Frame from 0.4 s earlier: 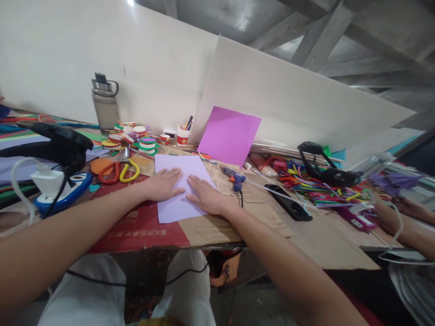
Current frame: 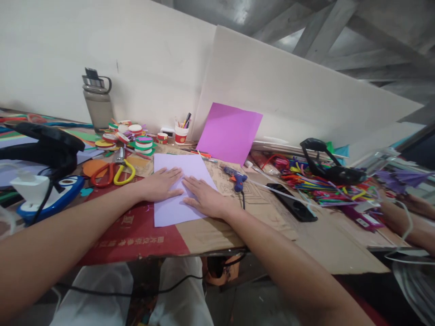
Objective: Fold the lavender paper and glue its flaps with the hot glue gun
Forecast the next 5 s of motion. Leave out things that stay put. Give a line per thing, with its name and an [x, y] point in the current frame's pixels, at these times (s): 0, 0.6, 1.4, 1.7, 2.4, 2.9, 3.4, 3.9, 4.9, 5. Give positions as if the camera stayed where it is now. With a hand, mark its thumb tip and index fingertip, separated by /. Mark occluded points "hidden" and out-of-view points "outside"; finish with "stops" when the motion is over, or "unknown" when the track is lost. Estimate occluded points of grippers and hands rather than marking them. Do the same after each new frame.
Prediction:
blue hot glue gun: [236, 177] [236, 177] [236, 177] [236, 177] [236, 177] [236, 177] [234, 173] [235, 160] [233, 152] [232, 152]
left hand: [183, 192]/[184, 175] [181, 186]/[184, 174] [174, 175]/[175, 177] [174, 175]/[172, 177] [173, 172]/[166, 174] [176, 187]/[179, 184] [173, 179]/[175, 179] [173, 180]/[175, 180] [178, 178]/[176, 181] [178, 178]/[176, 181]
right hand: [182, 201]/[182, 181] [191, 192]/[186, 183] [208, 174]/[206, 165] [211, 176]/[210, 168] [210, 172]/[210, 164] [201, 178]/[199, 183] [230, 171]/[238, 172] [234, 170]/[238, 163] [232, 162]/[233, 156] [231, 162]/[232, 156]

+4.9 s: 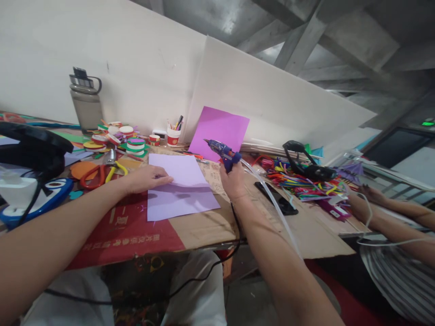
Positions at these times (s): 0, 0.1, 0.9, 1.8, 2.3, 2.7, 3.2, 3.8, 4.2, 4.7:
blue hot glue gun: [224, 153] [223, 153] [213, 158] [221, 154] [218, 157] [202, 173] [203, 172] [204, 171] [211, 170] [214, 171]
left hand: [173, 179]/[170, 182] [173, 179]/[170, 182] [250, 193]/[254, 189] [197, 190]/[193, 177] [174, 170]/[172, 172] [177, 174]/[173, 177] [168, 172]/[167, 173] [171, 173]/[172, 173] stops
right hand: [223, 163]/[224, 157] [222, 163]/[223, 157] [226, 171]/[222, 164] [216, 163]/[217, 157] [213, 168]/[211, 163] [204, 181]/[202, 175] [206, 178]/[207, 173] [206, 179]/[208, 175] [212, 176]/[212, 173] [215, 177]/[215, 172]

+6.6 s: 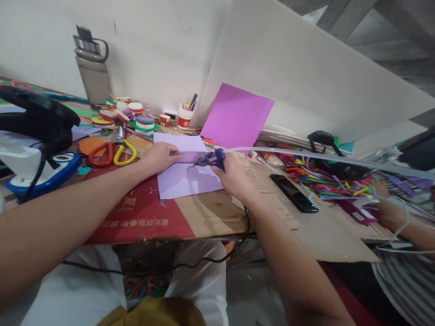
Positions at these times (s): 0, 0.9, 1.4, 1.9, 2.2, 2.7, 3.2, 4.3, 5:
blue hot glue gun: [213, 159] [204, 159] [204, 159] [213, 159] [225, 157] [227, 159] [214, 159] [230, 158] [244, 159]
right hand: [215, 166]/[218, 163] [205, 166]/[207, 162] [206, 165]/[209, 163] [216, 165]/[219, 163] [225, 163]/[227, 159] [227, 164]/[228, 160] [215, 166]/[218, 163] [231, 164]/[231, 163] [242, 160]/[243, 165]

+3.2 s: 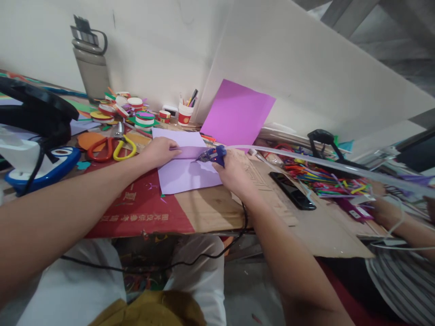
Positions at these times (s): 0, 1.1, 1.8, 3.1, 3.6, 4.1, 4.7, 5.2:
blue hot glue gun: [215, 155] [230, 154] [244, 156] [248, 163] stops
right hand: [215, 163]/[218, 160] [231, 161]/[231, 160] [242, 158]/[243, 162] [201, 169]/[205, 162] [192, 173]/[191, 160] [197, 169]/[200, 161] [218, 156]/[220, 160] [193, 174]/[193, 160]

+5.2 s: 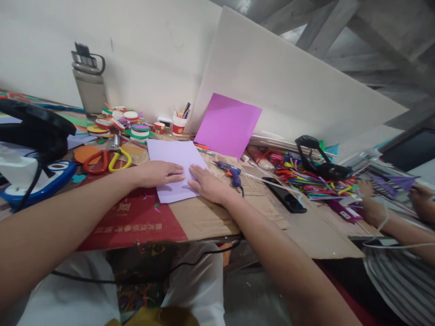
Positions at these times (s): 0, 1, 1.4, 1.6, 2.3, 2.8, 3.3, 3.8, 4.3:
blue hot glue gun: [232, 172] [233, 148] [233, 142] [235, 141] [237, 143] [230, 158] [230, 160] [233, 142] [205, 160]
left hand: [184, 178]/[186, 173] [179, 181]/[178, 168] [179, 180]/[179, 168] [179, 180]/[179, 167] [178, 187]/[180, 168] [169, 179]/[174, 172] [165, 165]/[163, 167] [163, 161]/[161, 161] [174, 159]/[168, 164]

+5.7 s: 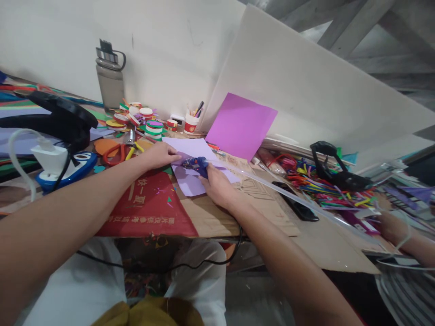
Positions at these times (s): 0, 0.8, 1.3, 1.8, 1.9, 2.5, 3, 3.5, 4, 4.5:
blue hot glue gun: [197, 165] [194, 166] [194, 166] [195, 163] [198, 164] [207, 164] [203, 165] [206, 164] [203, 167] [199, 168]

